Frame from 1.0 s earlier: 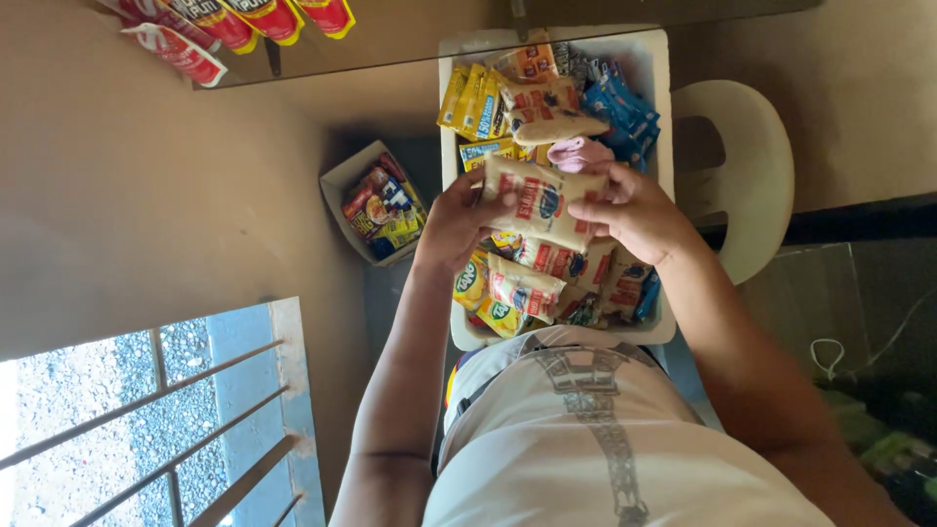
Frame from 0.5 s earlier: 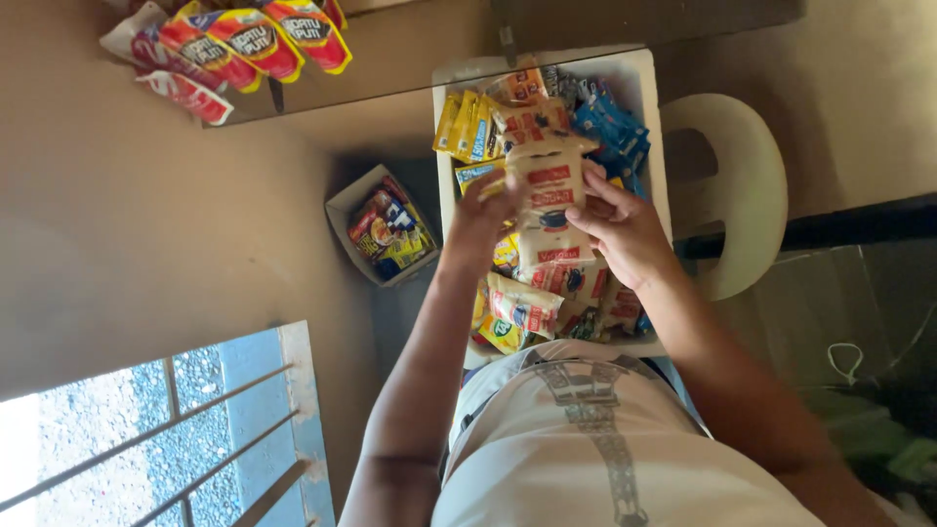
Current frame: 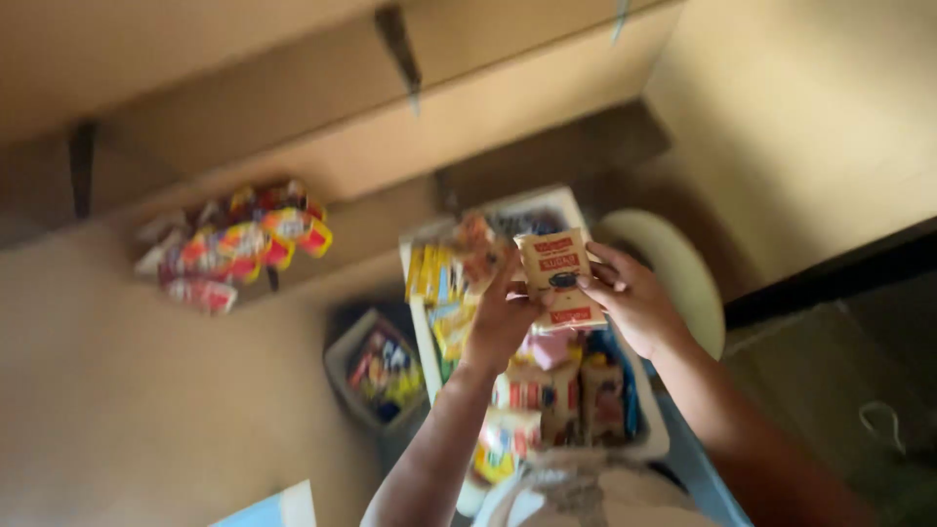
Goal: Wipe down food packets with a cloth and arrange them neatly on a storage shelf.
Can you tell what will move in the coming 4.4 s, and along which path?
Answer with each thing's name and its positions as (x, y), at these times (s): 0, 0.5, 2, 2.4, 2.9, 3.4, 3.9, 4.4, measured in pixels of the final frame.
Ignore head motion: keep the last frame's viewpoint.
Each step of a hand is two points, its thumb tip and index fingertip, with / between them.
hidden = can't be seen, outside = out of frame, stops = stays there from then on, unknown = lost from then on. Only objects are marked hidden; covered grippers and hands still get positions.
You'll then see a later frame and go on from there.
tan sugar packet with red label: (559, 278) (667, 47) outside (662, 2) outside hidden hidden hidden
pink cloth: (549, 348) (549, 348) (549, 348) (549, 348) (549, 348) (549, 348) (523, 308) (513, 350)
tan sugar packet with red label: (536, 395) (536, 395) (536, 395) (536, 395) (536, 395) (536, 395) (536, 395) (523, 381)
left hand: (549, 303)/(521, 255) (649, 80)/(619, 29) outside outside (691, 26)/outside (586, 196)/(572, 181) (504, 316)/(493, 306) (512, 354)/(470, 335)
right hand: (583, 282)/(582, 249) (703, 37)/outside outside outside (711, 33)/outside (601, 213)/(598, 180) (530, 317)/(533, 291) (538, 389)/(530, 342)

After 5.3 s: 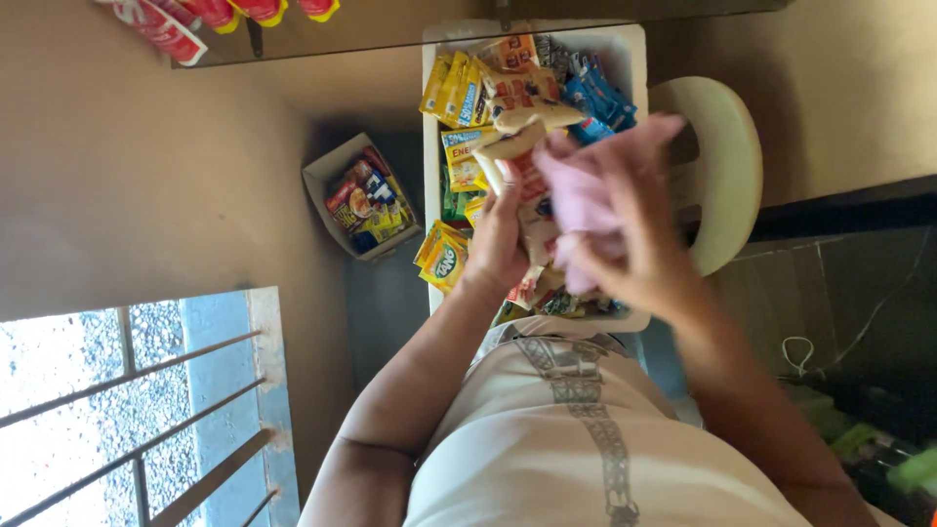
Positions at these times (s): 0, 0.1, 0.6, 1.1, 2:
pink cloth: (590, 193) (583, 184) (565, 155) (552, 170) (636, 161)
tan sugar packet with red label: (527, 193) (538, 179) (549, 230) (510, 174) (541, 190)
left hand: (509, 168)/(538, 155) (517, 172)/(561, 155) (545, 190)/(571, 182) (512, 174)/(514, 145) (517, 178)/(519, 160)
right hand: (569, 232)/(592, 149) (527, 237)/(554, 157) (575, 139)/(569, 110) (551, 162)/(554, 119) (616, 161)/(606, 128)

